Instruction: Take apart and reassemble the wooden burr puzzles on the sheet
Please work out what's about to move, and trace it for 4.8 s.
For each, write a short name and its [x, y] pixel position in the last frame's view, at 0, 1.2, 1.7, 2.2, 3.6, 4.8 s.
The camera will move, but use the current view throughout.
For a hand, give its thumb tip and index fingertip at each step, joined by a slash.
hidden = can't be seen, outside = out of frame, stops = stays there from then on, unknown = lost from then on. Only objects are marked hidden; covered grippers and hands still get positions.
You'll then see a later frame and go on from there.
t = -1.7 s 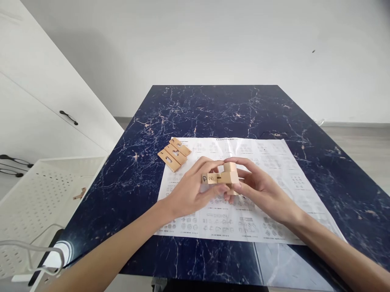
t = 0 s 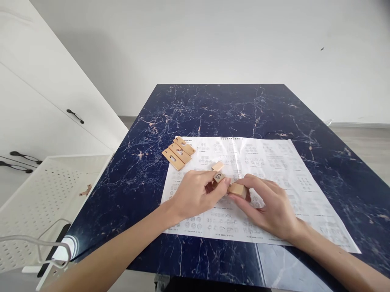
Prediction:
pale notched wooden block with marked end: [220, 180] [225, 182] [215, 173] hidden [184, 166] [184, 166]
pale notched wooden block: [238, 191] [245, 190] [234, 201] [224, 174] [201, 159] [201, 159]
left hand: [230, 180]/[219, 196] [234, 184]/[236, 187] [214, 159]/[216, 176] [205, 159]/[205, 156] [221, 195]/[221, 198] [221, 195]/[221, 198]
right hand: [232, 192]/[233, 191] [242, 195]/[240, 191] [234, 204]/[236, 202] [230, 179]/[229, 166] [233, 190]/[230, 199] [233, 190]/[232, 201]

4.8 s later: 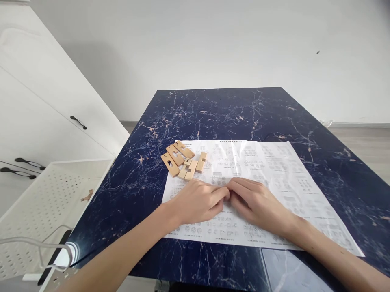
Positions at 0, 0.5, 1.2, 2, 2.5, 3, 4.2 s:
flat wooden slat with side notch: [184, 149] [184, 149] [184, 149] [184, 149] [185, 155] [178, 154] [176, 155]
left hand: [221, 198]/[221, 201] [221, 199]/[221, 201] [221, 199]/[221, 202] [186, 150]/[191, 150] [182, 149]/[184, 151] [180, 147]/[176, 154] [174, 142]/[173, 162]
right hand: [233, 193]/[233, 204] [233, 193]/[232, 203] [232, 193]/[233, 204] [231, 193]/[223, 198] stops

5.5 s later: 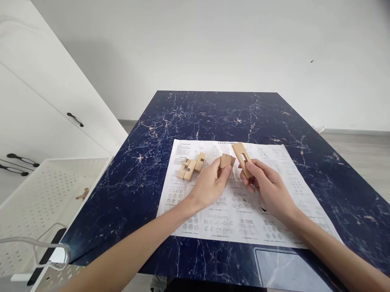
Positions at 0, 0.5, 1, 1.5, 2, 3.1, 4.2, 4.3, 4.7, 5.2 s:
flat wooden slat with closed slot: [244, 161] [245, 159] [248, 153] [248, 151] [246, 153] [251, 153] [240, 161] [240, 161] [244, 157] [243, 158]
flat wooden slat with side notch: [227, 163] [221, 158] [232, 158] [237, 160] [236, 160] [239, 160] [246, 157] stops
left hand: [232, 165]/[234, 170] [220, 149]/[230, 164] [243, 171]/[249, 175] [239, 165]/[240, 178] [239, 164]/[234, 178] [234, 166]/[232, 177] [235, 167]/[231, 177] stops
right hand: [245, 161]/[246, 177] [251, 157]/[249, 173] [250, 158]/[240, 159] [258, 157]/[242, 146] [253, 162]/[243, 149] [256, 160]/[260, 167] [245, 165]/[250, 179] [246, 165]/[250, 175] [251, 162]/[261, 173] [250, 163]/[268, 177]

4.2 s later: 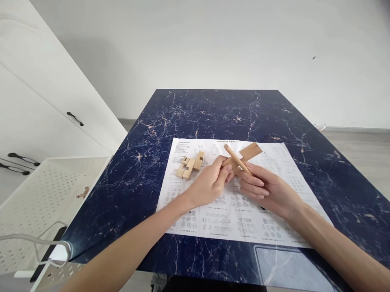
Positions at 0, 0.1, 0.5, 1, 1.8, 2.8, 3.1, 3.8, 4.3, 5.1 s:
flat wooden slat with side notch: [237, 172] [237, 172] [237, 172] [237, 172] [237, 172] [235, 174] [251, 155] [241, 163] [235, 163] [238, 159]
flat wooden slat with closed slot: [238, 160] [238, 160] [243, 156] [241, 157] [242, 155] [227, 151] [229, 153] [234, 154] [238, 156] [246, 159]
flat wooden slat with side notch: [244, 156] [244, 156] [246, 154] [244, 155] [243, 156] [230, 148] [235, 150] [239, 156] [238, 156] [235, 163]
left hand: [234, 166]/[230, 176] [234, 166]/[231, 175] [236, 166]/[232, 176] [236, 167]/[232, 177] [238, 167]/[238, 175] [222, 157]/[224, 164] [222, 162]/[225, 165] [221, 170]/[225, 169] [221, 170]/[224, 170] [222, 171]/[227, 169]
right hand: [243, 163]/[248, 177] [244, 163]/[248, 174] [249, 161]/[259, 172] [248, 162]/[266, 176] [250, 162]/[268, 173] [230, 176]/[236, 173] [252, 156]/[250, 163] [256, 160]/[247, 178] [242, 170]/[245, 192] [247, 163]/[255, 188]

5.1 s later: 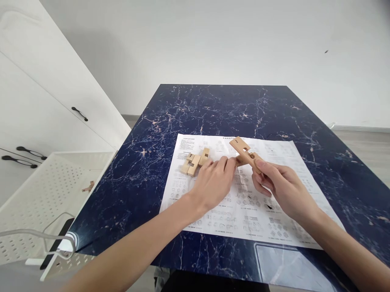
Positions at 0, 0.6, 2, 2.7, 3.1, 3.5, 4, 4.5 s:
flat wooden slat with side notch: [247, 155] [243, 158] [242, 157] [239, 161] [239, 163] [264, 147] [295, 147] [295, 147]
flat wooden slat with closed slot: [253, 156] hidden [234, 161] [236, 163] [237, 163] [265, 147] [295, 146] [295, 146]
flat wooden slat with side notch: [241, 160] [243, 154] [245, 153] [244, 156] [243, 158] [268, 145] [295, 144] [295, 144]
left hand: [228, 168]/[233, 166] [230, 166]/[231, 169] [229, 167]/[235, 155] [227, 169]/[236, 152] unknown
right hand: [255, 160]/[263, 186] [247, 162]/[249, 184] [245, 163]/[256, 186] [242, 167]/[246, 183] [243, 168]/[253, 187] [267, 149]/[268, 157] [242, 163]/[248, 178] [238, 169]/[241, 182]

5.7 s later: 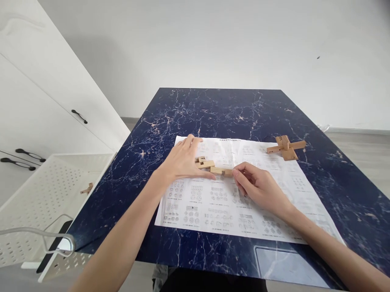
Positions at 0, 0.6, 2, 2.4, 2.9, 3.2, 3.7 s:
pale notched wooden block: [206, 165] [213, 164] [236, 166] [224, 165] [222, 159] [229, 161] [222, 154]
pale notched wooden block: [222, 172] [232, 167] [245, 160] [235, 171] [235, 171] [238, 177] [241, 163]
left hand: [216, 180]/[204, 145] [220, 182]/[214, 154] [236, 166]/[236, 156] [233, 153]/[231, 166] [234, 153]/[226, 165] [234, 153]/[230, 162] [233, 156]/[232, 153]
right hand: [233, 171]/[235, 180] [233, 170]/[233, 170] [245, 167]/[233, 165] [234, 176]/[228, 170] [234, 173]/[231, 170] [240, 167]/[230, 166] [251, 158]/[243, 155]

